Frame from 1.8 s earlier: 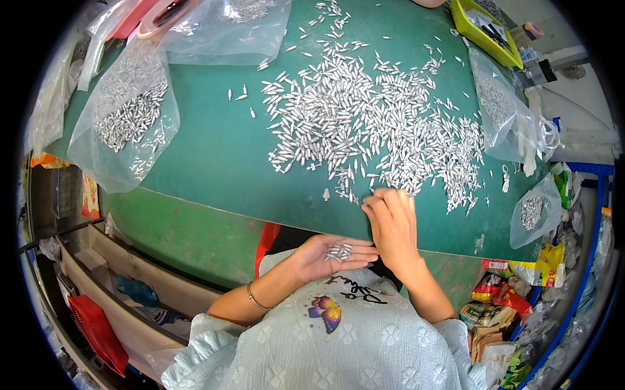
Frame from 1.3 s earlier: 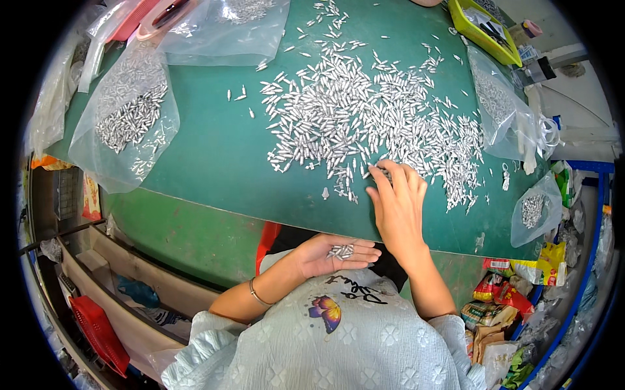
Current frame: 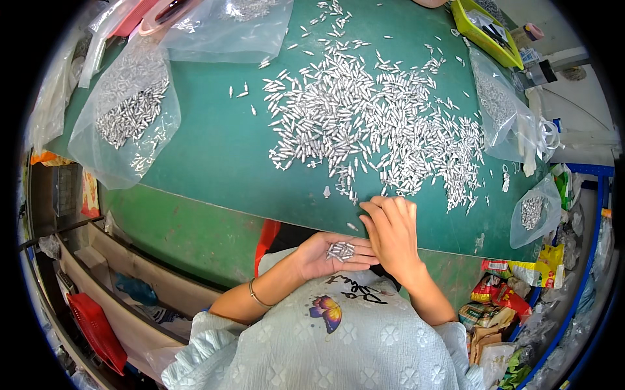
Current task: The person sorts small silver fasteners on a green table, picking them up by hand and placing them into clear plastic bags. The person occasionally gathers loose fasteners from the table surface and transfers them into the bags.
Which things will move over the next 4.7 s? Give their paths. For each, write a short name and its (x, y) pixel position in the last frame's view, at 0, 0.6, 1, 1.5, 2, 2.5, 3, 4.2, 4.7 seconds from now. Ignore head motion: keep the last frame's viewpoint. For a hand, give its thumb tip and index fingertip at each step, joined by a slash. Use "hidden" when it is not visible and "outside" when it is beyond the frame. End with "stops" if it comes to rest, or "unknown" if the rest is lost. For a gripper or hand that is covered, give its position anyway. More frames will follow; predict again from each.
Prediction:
handful of silver fasteners: (340, 251) (336, 253) (337, 251) (340, 252) (331, 245) (338, 248) (336, 250) (338, 249) (357, 252)
left hand: (352, 234)/(372, 246) (349, 241)/(363, 240) (349, 234)/(368, 245) (350, 235)/(363, 244) (333, 221)/(360, 232) (346, 231)/(369, 242) (348, 234)/(362, 242) (350, 233)/(366, 244) (367, 235)/(380, 243)
right hand: (363, 220)/(364, 207) (359, 207)/(361, 197) (375, 201)/(377, 191) (374, 180)/(383, 168) (350, 255)/(345, 243) (360, 218)/(361, 203) (363, 187)/(365, 174) (375, 203)/(374, 190) (375, 255)/(371, 241)

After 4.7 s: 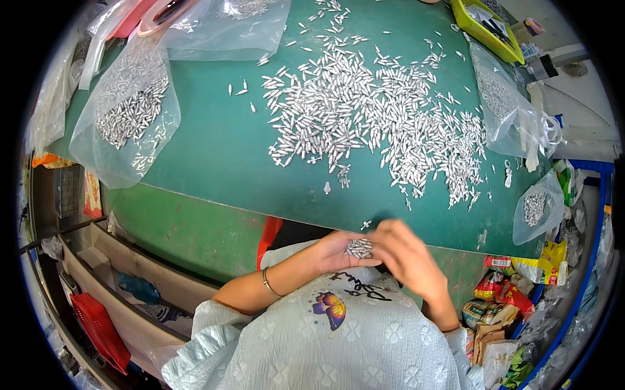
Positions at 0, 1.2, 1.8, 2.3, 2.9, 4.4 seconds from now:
handful of silver fasteners: (359, 249) (339, 252) (337, 251) (338, 247) (332, 251) (338, 246)
left hand: (369, 231)/(383, 239) (352, 232)/(354, 249) (350, 232)/(353, 249) (348, 229)/(363, 238) stops
right hand: (377, 251)/(372, 238) (353, 200)/(352, 190) (377, 191)/(377, 184) (351, 160)/(356, 132) (360, 183)/(366, 161) (377, 179)/(385, 165)

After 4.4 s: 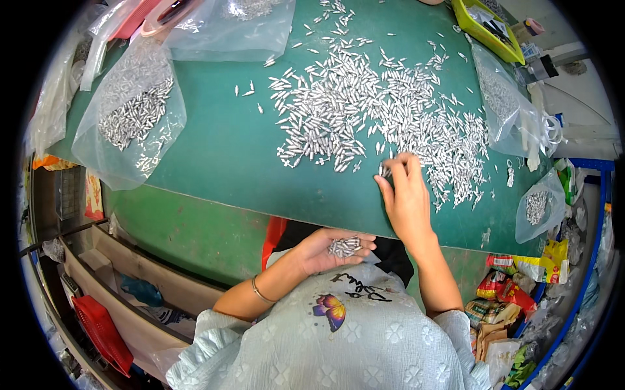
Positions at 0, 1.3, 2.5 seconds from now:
left hand: (351, 230)/(369, 239) (347, 229)/(364, 235) (347, 225)/(361, 228)
right hand: (381, 180)/(388, 165) (375, 164)/(381, 156) (371, 169)/(371, 155)

